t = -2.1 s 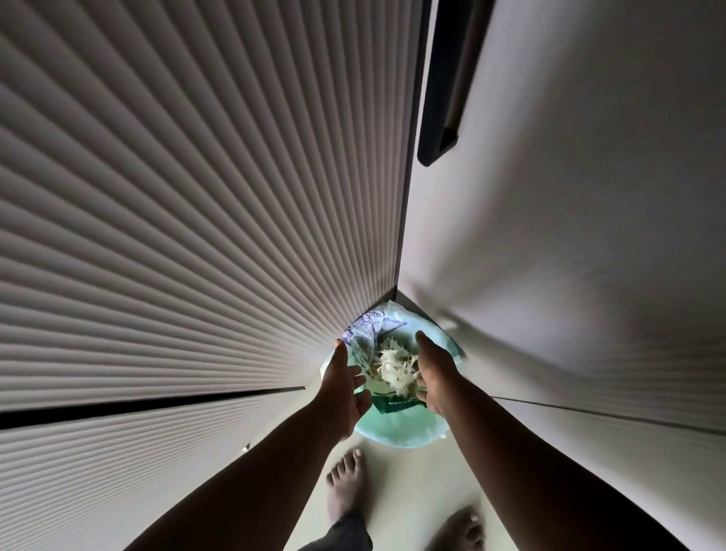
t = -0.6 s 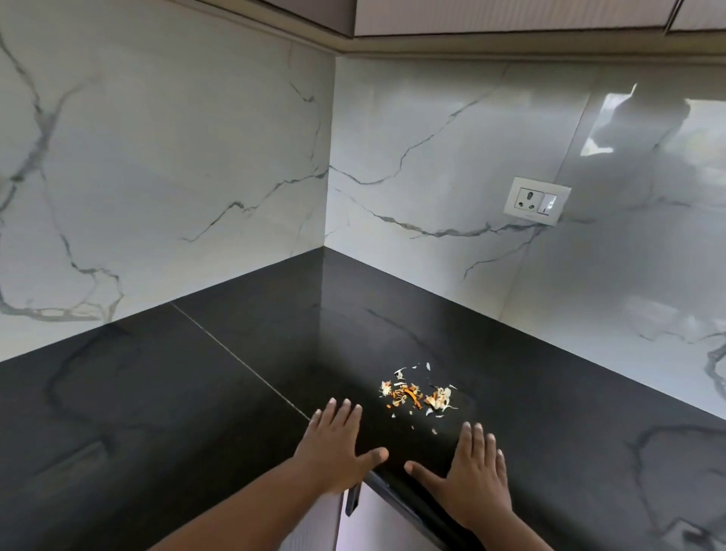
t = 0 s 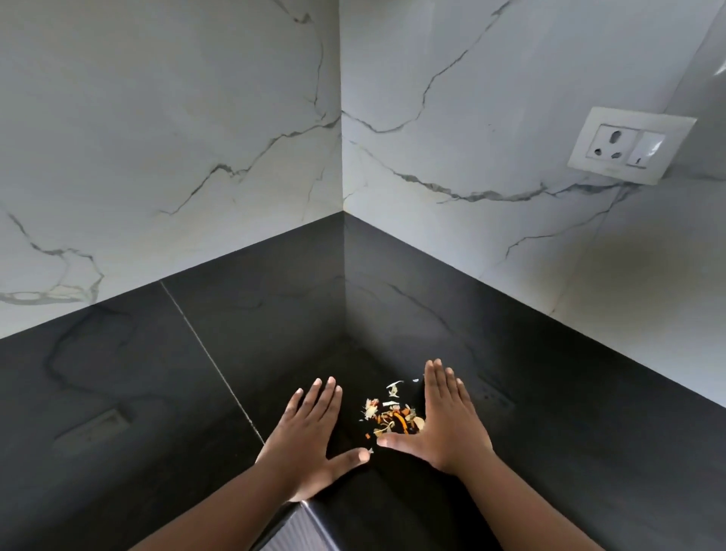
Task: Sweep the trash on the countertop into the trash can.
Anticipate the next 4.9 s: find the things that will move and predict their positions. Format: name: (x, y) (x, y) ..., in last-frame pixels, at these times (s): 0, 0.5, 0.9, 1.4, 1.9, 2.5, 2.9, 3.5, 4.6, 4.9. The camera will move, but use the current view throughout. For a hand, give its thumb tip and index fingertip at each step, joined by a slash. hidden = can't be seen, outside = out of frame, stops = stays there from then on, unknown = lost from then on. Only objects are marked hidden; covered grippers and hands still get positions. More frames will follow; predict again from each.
pale and orange vegetable peels: (406, 419) (378, 426) (391, 434) (409, 445) (427, 457) (412, 460) (411, 445) (412, 464) (411, 449) (410, 452)
left hand: (369, 452)/(340, 381) (372, 457)/(342, 382) (371, 458)/(341, 383) (365, 456)/(331, 375) (350, 448)/(331, 375) (363, 450)/(340, 381) stops
right hand: (379, 433)/(435, 355) (357, 449)/(348, 383) (364, 458)/(356, 456) (361, 431)/(361, 409) (345, 453)/(408, 423) (383, 477)/(475, 464) (381, 433)/(450, 402) (419, 423)/(416, 425) (402, 486)/(401, 435) (413, 475)/(408, 470)

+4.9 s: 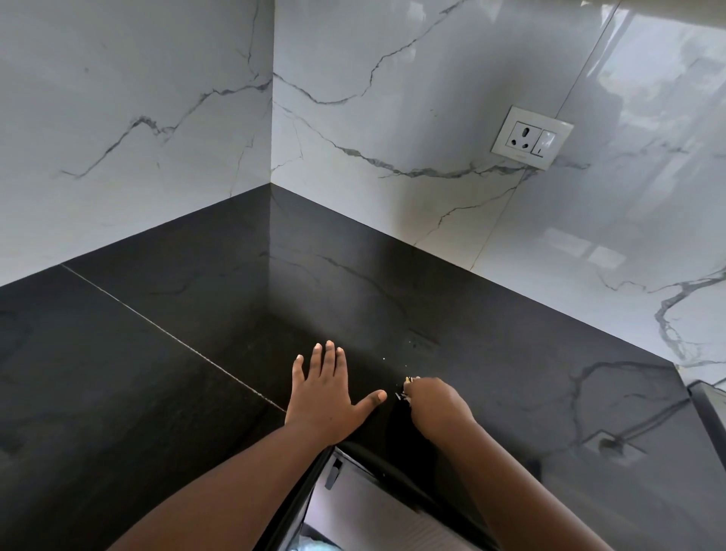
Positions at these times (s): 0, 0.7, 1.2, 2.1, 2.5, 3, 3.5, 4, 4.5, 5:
pale and orange vegetable peels: (407, 386) (400, 394) (446, 391) outside outside outside stops
left hand: (381, 389)/(339, 343) (379, 389)/(338, 344) (380, 388)/(339, 344) outside outside outside outside (330, 468)/(379, 488) (335, 454)/(372, 494) (365, 486)/(399, 505)
right hand: (420, 399)/(410, 399) (410, 389)/(407, 392) (439, 393)/(435, 386) outside outside outside outside (421, 442)/(413, 451) (436, 421)/(421, 406) (407, 425)/(426, 359)

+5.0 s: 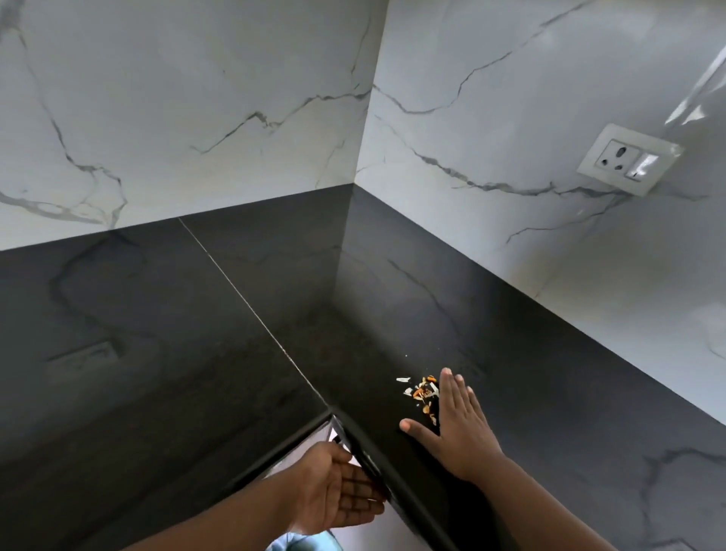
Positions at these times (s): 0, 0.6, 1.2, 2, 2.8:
small orange and white scraps: (424, 393) hidden hidden hidden (324, 508)
left hand: (351, 463)/(379, 495) (359, 440)/(388, 476) (365, 431)/(365, 448) (351, 430)/(365, 457) (332, 482)/(348, 498)
right hand: (405, 418)/(446, 365) (376, 438)/(365, 392) (338, 466)/(324, 431) (321, 508)/(344, 446) (342, 503)/(326, 499)

